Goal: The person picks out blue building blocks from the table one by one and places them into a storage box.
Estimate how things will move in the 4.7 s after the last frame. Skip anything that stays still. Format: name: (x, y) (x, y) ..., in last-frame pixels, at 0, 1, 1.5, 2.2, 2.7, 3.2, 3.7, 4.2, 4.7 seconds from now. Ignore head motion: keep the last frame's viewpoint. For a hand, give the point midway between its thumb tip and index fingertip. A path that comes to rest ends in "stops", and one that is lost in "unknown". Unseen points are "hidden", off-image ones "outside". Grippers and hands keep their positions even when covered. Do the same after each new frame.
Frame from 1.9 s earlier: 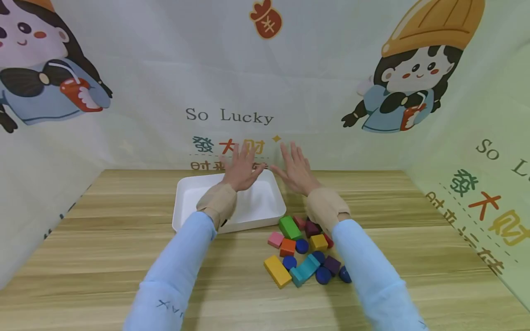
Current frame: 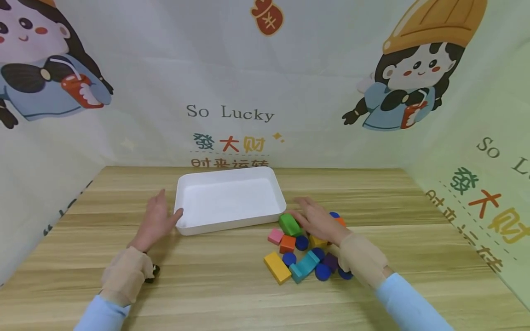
left hand: (173, 197) (181, 210) stops
right hand: (283, 202) (301, 228) (306, 240) (290, 242) (289, 242) (290, 244) (290, 241) stops

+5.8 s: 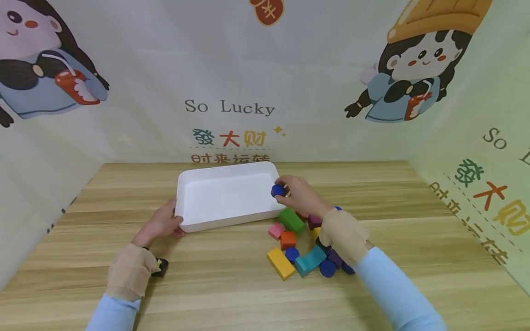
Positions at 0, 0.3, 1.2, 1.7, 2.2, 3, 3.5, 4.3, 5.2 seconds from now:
blue cylinder block: (277, 191) (268, 186) (257, 195) (251, 208) stops
right hand: (269, 190) (260, 186) (249, 194) (251, 199) (251, 203) (254, 200) (261, 197) (277, 223) (284, 244)

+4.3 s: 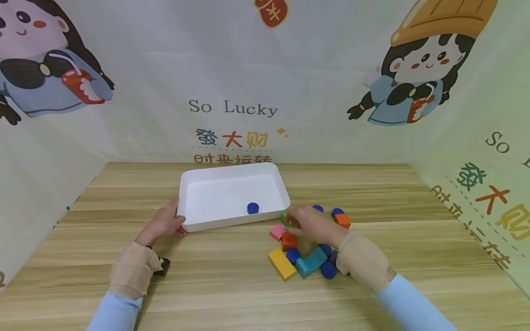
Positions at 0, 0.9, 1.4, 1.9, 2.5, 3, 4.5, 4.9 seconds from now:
blue cylinder block: (293, 257) (293, 257) (294, 254) (296, 253) (300, 249) (300, 234) (268, 184) (270, 184)
right hand: (278, 223) (285, 245) (285, 248) (286, 250) (288, 245) (287, 232) (260, 185) (262, 184)

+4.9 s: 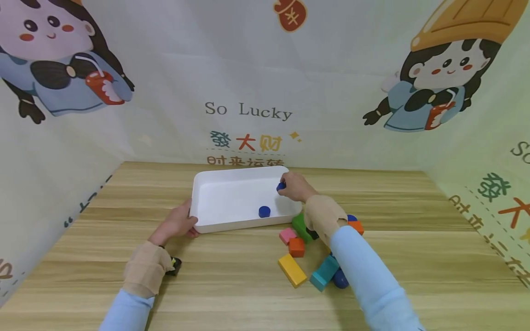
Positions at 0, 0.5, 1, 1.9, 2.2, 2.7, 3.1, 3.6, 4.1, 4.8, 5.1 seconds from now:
blue cylinder block: (282, 188) (281, 194) (280, 200) stops
right hand: (272, 186) (274, 192) (275, 195) (273, 200) (273, 197) (282, 194) (289, 201) (300, 208) (307, 211) (319, 211) (321, 211)

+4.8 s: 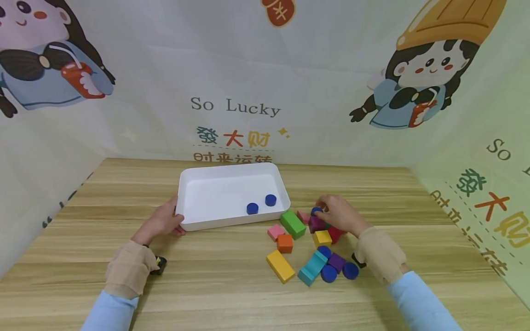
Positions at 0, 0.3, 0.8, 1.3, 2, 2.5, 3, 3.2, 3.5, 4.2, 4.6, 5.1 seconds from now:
blue cylinder block: (316, 211) (316, 211) (316, 211) (316, 211) (316, 211) (316, 210) (315, 210) (315, 210) (315, 209) (308, 202) (297, 196) (274, 192)
right hand: (307, 207) (309, 207) (311, 205) (309, 205) (305, 206) (302, 207) (302, 209) (301, 208) (302, 208) (295, 202) (284, 197) (265, 192)

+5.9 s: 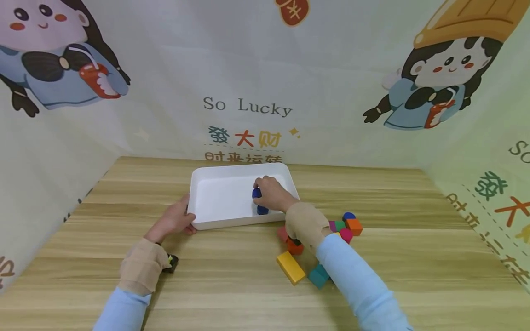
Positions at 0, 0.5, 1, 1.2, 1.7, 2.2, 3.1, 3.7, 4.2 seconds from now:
blue cylinder block: (257, 194) (249, 196) (244, 199) (243, 202) stops
right hand: (250, 191) (241, 195) (238, 199) (238, 200) (237, 203) (237, 203) (249, 196) (262, 196) (270, 199)

